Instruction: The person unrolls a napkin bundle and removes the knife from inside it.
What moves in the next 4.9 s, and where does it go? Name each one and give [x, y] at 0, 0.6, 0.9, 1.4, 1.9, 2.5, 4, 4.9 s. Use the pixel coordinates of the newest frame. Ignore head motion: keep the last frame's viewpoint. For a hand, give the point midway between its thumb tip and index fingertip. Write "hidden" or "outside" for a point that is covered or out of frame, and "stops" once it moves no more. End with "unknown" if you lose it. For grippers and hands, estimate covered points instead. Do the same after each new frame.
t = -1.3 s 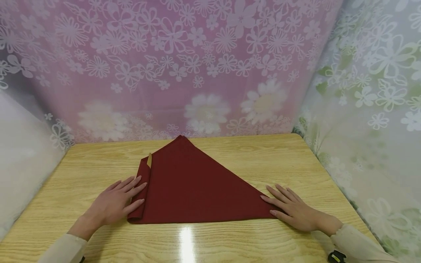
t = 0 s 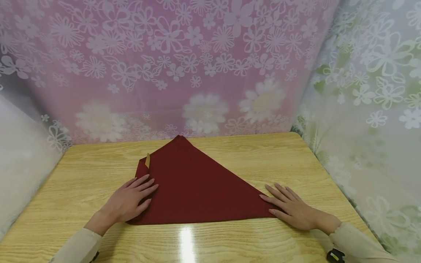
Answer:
gold table knife: [147, 161] [147, 161] [147, 161] [139, 164] [139, 165] [139, 165] [136, 167] [135, 168]
left hand: [160, 192] [154, 192] [152, 192] [142, 193] [143, 194] [153, 192] [140, 195] [134, 194]

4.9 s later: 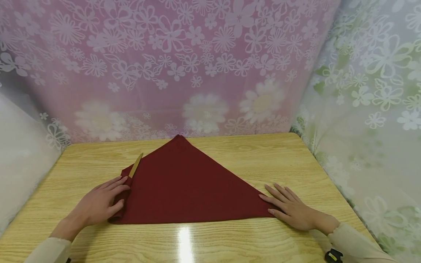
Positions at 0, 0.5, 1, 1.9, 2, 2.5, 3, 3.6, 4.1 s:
gold table knife: [135, 167] [134, 167] [134, 167] [131, 168] [131, 168] [129, 169] [128, 170] [123, 170] [121, 170]
left hand: [133, 193] [137, 194] [135, 194] [133, 193] [133, 194] [130, 194] [126, 196] stops

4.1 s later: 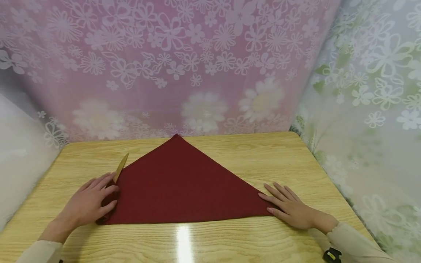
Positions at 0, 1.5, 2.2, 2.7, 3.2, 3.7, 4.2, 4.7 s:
gold table knife: [120, 169] [114, 172] [114, 171] [114, 173] [106, 175] [105, 175] stops
left hand: [125, 196] [114, 199] [119, 198] [112, 198] [107, 199] [105, 199] stops

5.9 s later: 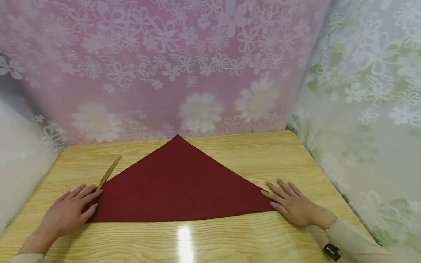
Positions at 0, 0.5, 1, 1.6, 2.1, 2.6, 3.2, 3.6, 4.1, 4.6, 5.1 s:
gold table knife: [108, 174] [103, 175] [93, 181] [93, 180] [92, 181] [90, 184] stops
left hand: [106, 198] [101, 197] [91, 200] [97, 201] [96, 205] [88, 207] [77, 208] [75, 206] [71, 208] stops

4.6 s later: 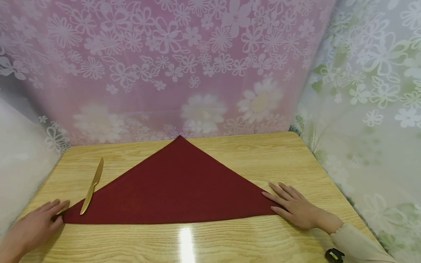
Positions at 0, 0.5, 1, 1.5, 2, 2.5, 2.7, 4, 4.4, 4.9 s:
left hand: [72, 209] [72, 209] [67, 208] [65, 208] [71, 202] [86, 195] [88, 193] [95, 199] stops

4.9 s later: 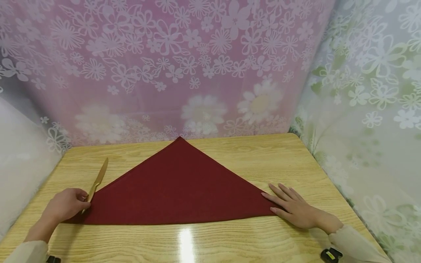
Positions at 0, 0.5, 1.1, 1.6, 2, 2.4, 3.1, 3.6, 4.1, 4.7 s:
gold table knife: [95, 186] [96, 185] [97, 185] [99, 184] [103, 185] [105, 187] [104, 187] [109, 177] [131, 178] [156, 195]
left hand: [95, 200] [96, 200] [94, 199] [92, 200] [93, 197] [93, 201] [93, 199] [100, 190] [120, 189] [141, 204]

